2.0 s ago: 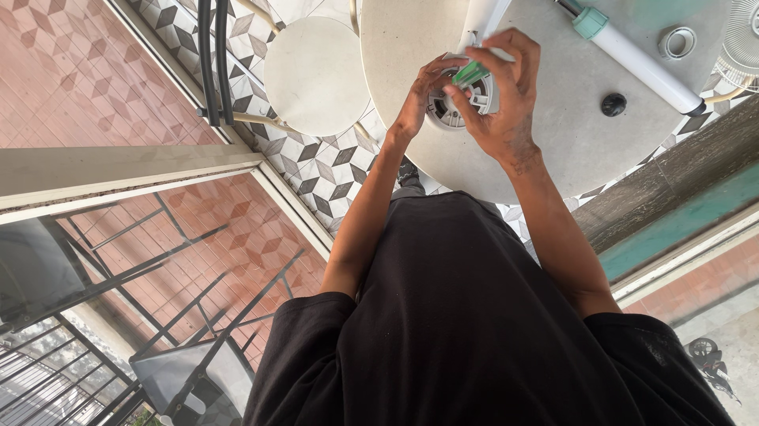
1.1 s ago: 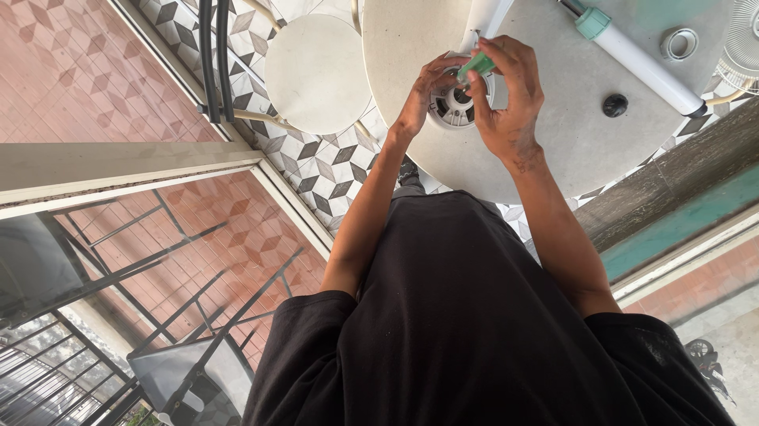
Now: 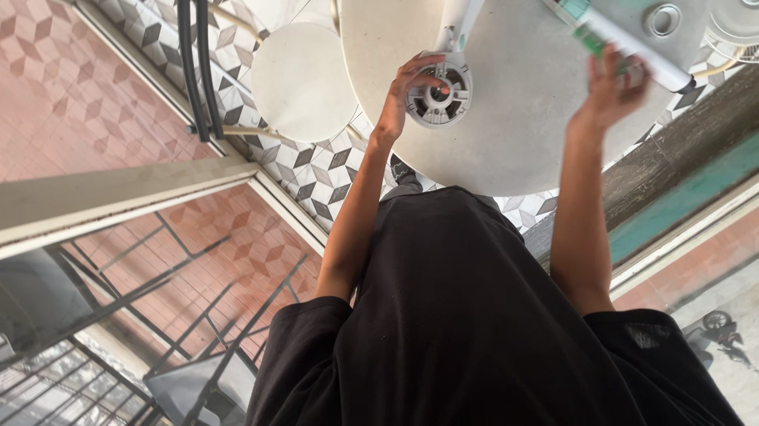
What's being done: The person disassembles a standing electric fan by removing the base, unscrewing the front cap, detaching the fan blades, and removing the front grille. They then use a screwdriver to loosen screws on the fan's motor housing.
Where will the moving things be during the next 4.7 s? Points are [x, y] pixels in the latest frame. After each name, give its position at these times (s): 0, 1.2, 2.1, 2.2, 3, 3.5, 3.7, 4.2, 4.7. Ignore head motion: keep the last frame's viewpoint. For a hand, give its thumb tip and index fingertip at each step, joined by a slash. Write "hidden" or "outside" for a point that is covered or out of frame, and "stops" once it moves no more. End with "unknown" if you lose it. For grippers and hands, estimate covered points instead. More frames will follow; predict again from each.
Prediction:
green-handled screwdriver: [587, 38] [535, 83] [527, 82] stops
left hand: [403, 72]/[440, 59] [409, 74]/[439, 62] [423, 102]/[429, 74] [423, 103]/[426, 74] [421, 89]/[427, 87] [418, 84]/[413, 89] [418, 85]/[413, 88] [422, 87]/[423, 89] [417, 94]/[420, 95]
right hand: [614, 52]/[635, 52] [523, 94]/[545, 83] [438, 112]/[449, 75] stops

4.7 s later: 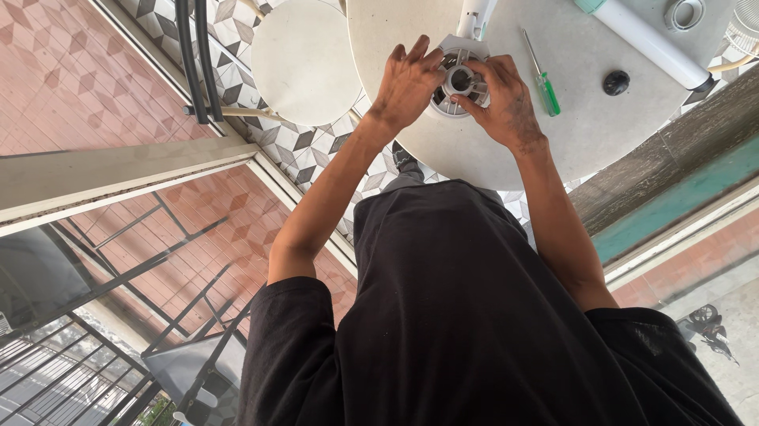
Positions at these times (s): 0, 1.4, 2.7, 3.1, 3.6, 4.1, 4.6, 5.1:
green-handled screwdriver: [541, 75] [541, 75] [541, 75] [562, 71] [558, 122] [496, 105] [435, 99] [409, 86]
white fan body with round motor housing: [458, 80] [457, 82] [477, 78] [472, 76] [473, 81] [452, 93] [425, 118] [401, 95]
left hand: [431, 81]/[435, 82] [424, 83]/[431, 79] [486, 80]/[485, 63] [472, 76]/[479, 60] [474, 83]/[478, 67] [458, 93]/[458, 80] [426, 131]/[433, 81] [396, 124]/[424, 78]
right hand: [453, 102]/[467, 65] [451, 102]/[466, 67] [514, 93]/[532, 67] [553, 101]/[569, 85] [542, 139]/[541, 144] [430, 127]/[481, 96] [401, 156]/[442, 96] [371, 128]/[439, 99]

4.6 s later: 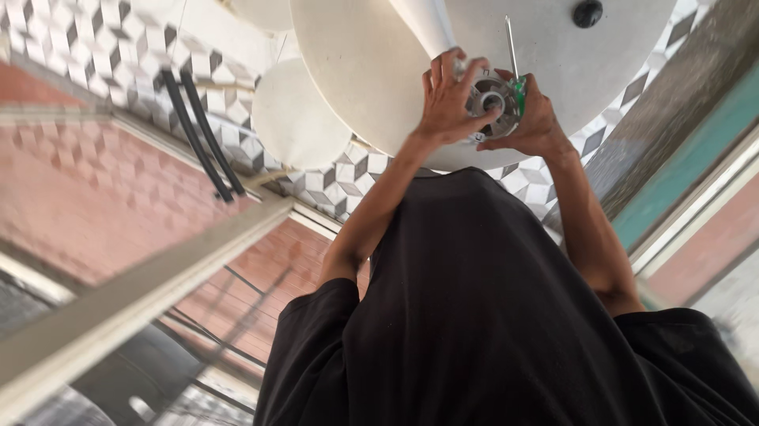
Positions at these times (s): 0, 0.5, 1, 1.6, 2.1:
green-handled screwdriver: [516, 73] [496, 78] [514, 80] [492, 144] [505, 145]
white fan body with round motor housing: [489, 104] [460, 93] [460, 83] [479, 87] [490, 92]
left hand: [493, 115]/[484, 69] [465, 119]/[477, 69] [449, 108]/[462, 91] [466, 111]/[482, 91] [478, 116]/[495, 93]
right hand: [479, 147]/[500, 77] [442, 133]/[498, 81] [450, 123]/[500, 80] [492, 153]/[490, 163] [503, 150]/[501, 171]

